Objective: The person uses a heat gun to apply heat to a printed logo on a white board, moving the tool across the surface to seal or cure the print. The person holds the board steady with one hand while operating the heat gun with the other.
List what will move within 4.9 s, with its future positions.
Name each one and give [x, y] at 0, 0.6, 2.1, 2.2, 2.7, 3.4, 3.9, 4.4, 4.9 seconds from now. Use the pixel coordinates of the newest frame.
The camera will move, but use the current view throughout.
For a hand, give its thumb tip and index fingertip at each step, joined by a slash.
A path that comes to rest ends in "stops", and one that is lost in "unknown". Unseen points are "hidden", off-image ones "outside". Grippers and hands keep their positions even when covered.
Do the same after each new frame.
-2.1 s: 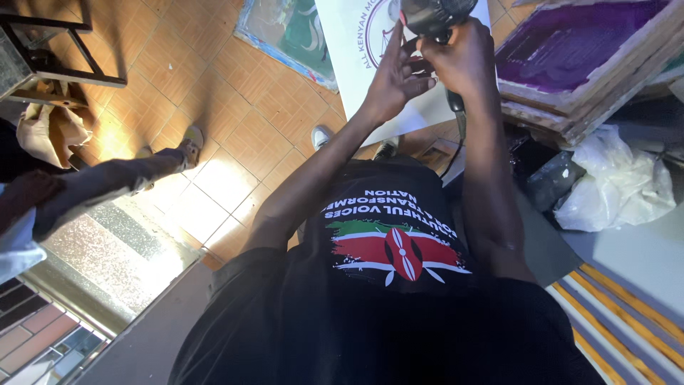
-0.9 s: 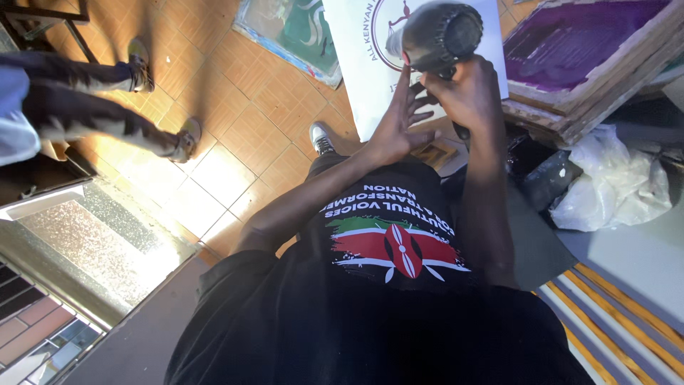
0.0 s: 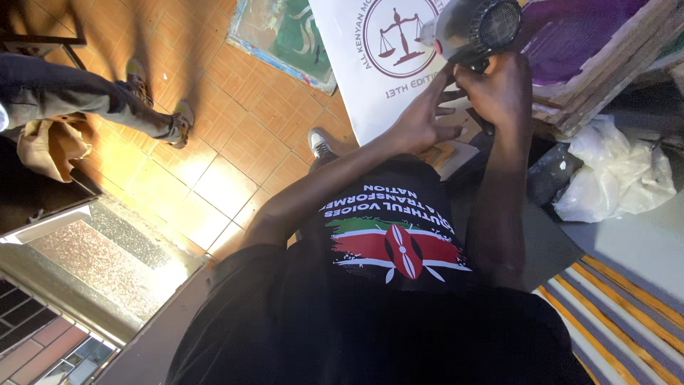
black heat gun (hair dryer style): [476, 29] [404, 17] [428, 15] [415, 10] [363, 20] [415, 85] [422, 38] [363, 15] [357, 42]
left hand: [468, 129]/[455, 57] [423, 109]/[392, 46] [431, 91]/[418, 36] [423, 90]/[409, 33] [390, 104]/[358, 43] [409, 163]/[410, 115] [422, 118]/[417, 69] [379, 93]/[359, 38] [377, 131]/[361, 79]
right hand: [458, 67]/[462, 64] [399, 55]/[399, 52] [413, 41]/[418, 35] [404, 37]/[412, 36] [357, 54]/[364, 49] [404, 114]/[415, 105] [403, 71]/[421, 63] [358, 42]/[362, 44] [363, 84]/[379, 88]

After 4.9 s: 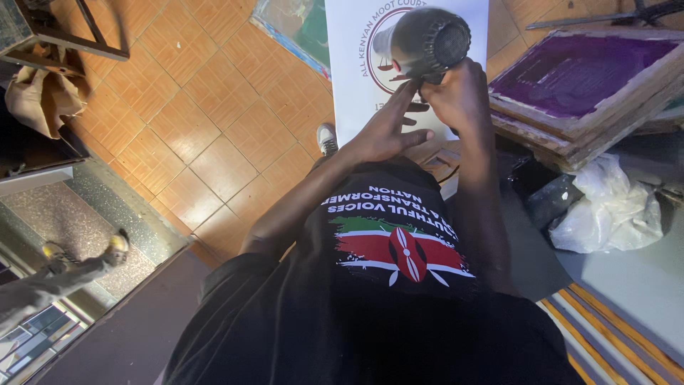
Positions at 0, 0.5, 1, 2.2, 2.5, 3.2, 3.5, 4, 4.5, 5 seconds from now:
black heat gun (hair dryer style): [427, 43] [454, 71] [448, 39] [434, 87] [481, 79] [421, 36] [427, 80] [465, 56] [438, 68] [446, 75]
left hand: [434, 134]/[424, 80] [446, 160]/[449, 104] [438, 121]/[433, 68] [421, 166]/[426, 119] [449, 161]/[458, 114] [415, 127]/[406, 74] [415, 158]/[419, 115] [432, 151]/[436, 105] [417, 135]/[412, 96] [418, 101]/[419, 84]
right hand: [423, 85]/[440, 92] [449, 113]/[471, 120] [435, 72]/[434, 64] [425, 119]/[438, 120] [457, 115]/[471, 127] [404, 77]/[411, 65] [421, 116]/[428, 106] [449, 96]/[459, 99] [426, 104]/[440, 103] [400, 109]/[413, 99]

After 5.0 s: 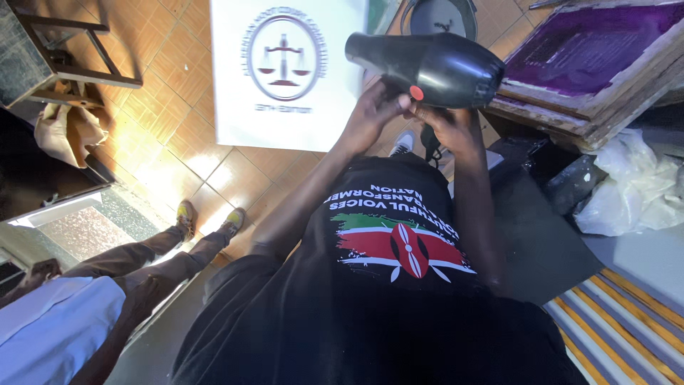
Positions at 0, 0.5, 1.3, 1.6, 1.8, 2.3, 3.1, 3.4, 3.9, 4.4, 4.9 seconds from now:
black heat gun (hair dryer style): [436, 68] [478, 100] [588, 91] [607, 68] [574, 65] [427, 78] [402, 48] [402, 41] [395, 43] [445, 47] [405, 77]
left hand: [410, 98]/[410, 80] [444, 58]/[456, 54] [557, 95]/[547, 93] [568, 137]/[575, 84] [550, 137]/[553, 88] [441, 152]/[429, 106] [411, 123]/[398, 77] [410, 128]/[397, 76] [411, 122]/[394, 74] [443, 134]/[441, 87] [424, 152]/[414, 115]
right hand: [393, 108]/[405, 96] [460, 124]/[481, 81] [529, 108]/[543, 105] [547, 99]/[563, 89] [532, 98]/[549, 83] [429, 109]/[435, 104] [401, 90]/[400, 76] [405, 86]/[406, 74] [398, 77]/[399, 72] [438, 88]/[453, 92] [416, 109]/[425, 110]

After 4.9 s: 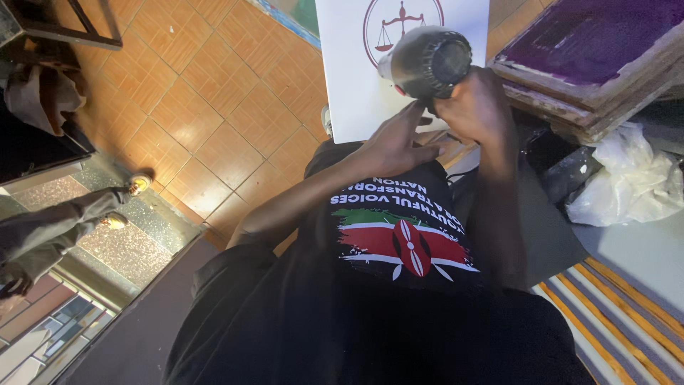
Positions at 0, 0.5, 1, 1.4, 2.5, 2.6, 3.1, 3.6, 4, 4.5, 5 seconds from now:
black heat gun (hair dryer style): [429, 63] [425, 5] [490, 41] [441, 70] [497, 39] [489, 55] [414, 66] [414, 18] [476, 13] [485, 37] [472, 33]
left hand: [444, 148]/[434, 106] [408, 68]/[412, 18] [458, 133]/[472, 75] [445, 161]/[443, 98] [476, 145]/[477, 67] [470, 157]/[472, 84] [423, 164]/[409, 98] [424, 122]/[397, 55] [447, 132]/[442, 61] [413, 139]/[401, 88] [413, 134]/[410, 84]
right hand: [438, 99]/[447, 100] [416, 26]/[423, 12] [473, 87]/[482, 81] [440, 109]/[456, 108] [482, 91]/[483, 79] [473, 100]/[486, 96] [416, 108]/[423, 115] [403, 51]/[406, 52] [457, 49]/[454, 42] [470, 80]/[469, 92] [456, 74]/[484, 93]

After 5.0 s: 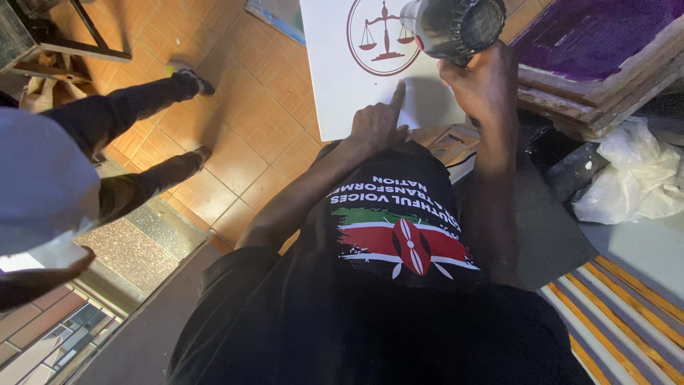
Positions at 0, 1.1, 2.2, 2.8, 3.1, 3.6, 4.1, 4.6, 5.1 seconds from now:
black heat gun (hair dryer style): [456, 26] [417, 20] [389, 32] [465, 59] [440, 44] [505, 63] [405, 70] [358, 75] [448, 40]
left hand: [408, 130]/[402, 81] [417, 113]/[416, 87] [401, 98]/[383, 61] [427, 116]/[428, 93] [417, 90]/[430, 74] [460, 63]/[472, 54] [353, 56]/[371, 49] [322, 97]/[338, 78] [406, 42]/[436, 45]
right hand: [444, 67]/[472, 83] [406, 54]/[432, 76] [375, 74]/[388, 57] [446, 89]/[453, 77] [425, 86]/[448, 60] [463, 92]/[487, 71] [410, 104]/[395, 98] [384, 87]/[379, 73] [440, 77]/[451, 64]

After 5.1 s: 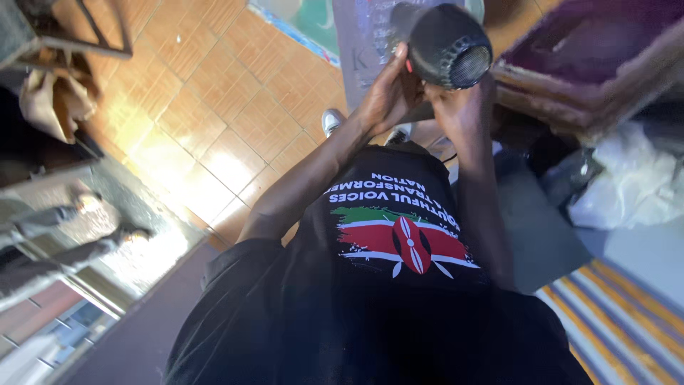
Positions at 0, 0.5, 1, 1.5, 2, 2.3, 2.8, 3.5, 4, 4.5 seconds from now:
black heat gun (hair dryer style): [445, 45] [485, 44] [542, 64] [487, 5] [501, 96] [471, 43] [470, 27] [524, 75] [523, 101] [610, 75]
left hand: [403, 46]/[434, 49] [463, 89]/[476, 74] [508, 126]/[512, 84] [431, 80]/[431, 40] [442, 87]/[442, 45] [432, 76]/[426, 27] [421, 54]/[410, 9] [484, 41]/[490, 42] [494, 51]/[503, 58] [532, 95]/[545, 61]
right hand: [437, 81]/[448, 69] [451, 77]/[471, 66] [504, 91]/[500, 90] [460, 28]/[466, 37] [478, 122]/[500, 97] [452, 73]/[475, 51] [441, 69]/[449, 64] [473, 100]/[490, 86] [473, 117]/[495, 94] [552, 91]/[546, 96]

